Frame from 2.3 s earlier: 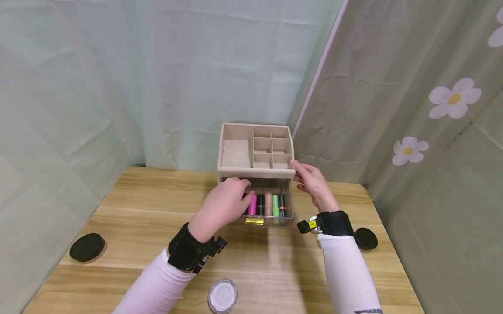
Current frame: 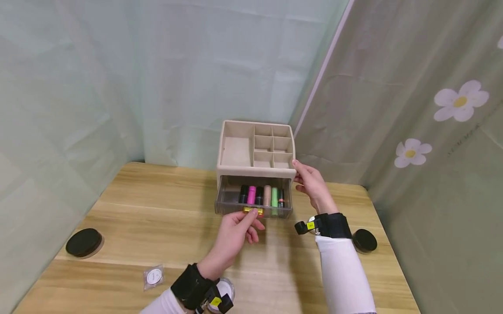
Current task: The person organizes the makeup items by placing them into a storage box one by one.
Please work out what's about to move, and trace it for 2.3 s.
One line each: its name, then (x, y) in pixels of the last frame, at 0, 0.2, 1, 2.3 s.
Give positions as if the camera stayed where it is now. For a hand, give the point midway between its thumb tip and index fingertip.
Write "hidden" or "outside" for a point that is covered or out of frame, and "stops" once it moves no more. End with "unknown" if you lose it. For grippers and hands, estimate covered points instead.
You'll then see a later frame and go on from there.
clear gold-handled drawer with lipsticks: (254, 199) (256, 195) (256, 186) (256, 183)
left hand: (252, 218) (255, 212) (254, 193) (251, 187)

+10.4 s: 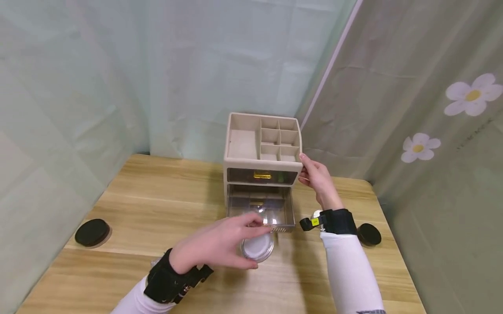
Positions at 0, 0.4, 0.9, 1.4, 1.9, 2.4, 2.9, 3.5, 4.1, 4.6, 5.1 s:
round clear jar with white center: (257, 244) (269, 210) (273, 207) (275, 209) (275, 212) (277, 213) (277, 214) (276, 214) stops
left hand: (257, 249) (267, 210) (271, 206) (272, 213) (270, 214) (271, 214) (269, 213) (265, 212) (266, 212) (263, 211) (215, 199)

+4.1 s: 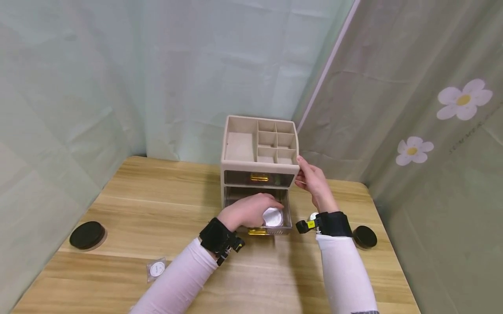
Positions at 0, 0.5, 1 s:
left hand: (263, 214) (259, 213) (212, 201)

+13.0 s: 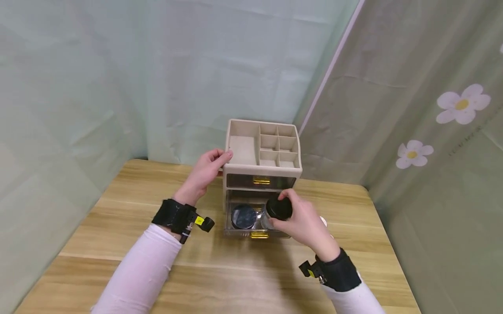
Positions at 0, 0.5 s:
round black-lidded jar: (279, 208) (268, 206)
right hand: (267, 211) (254, 209)

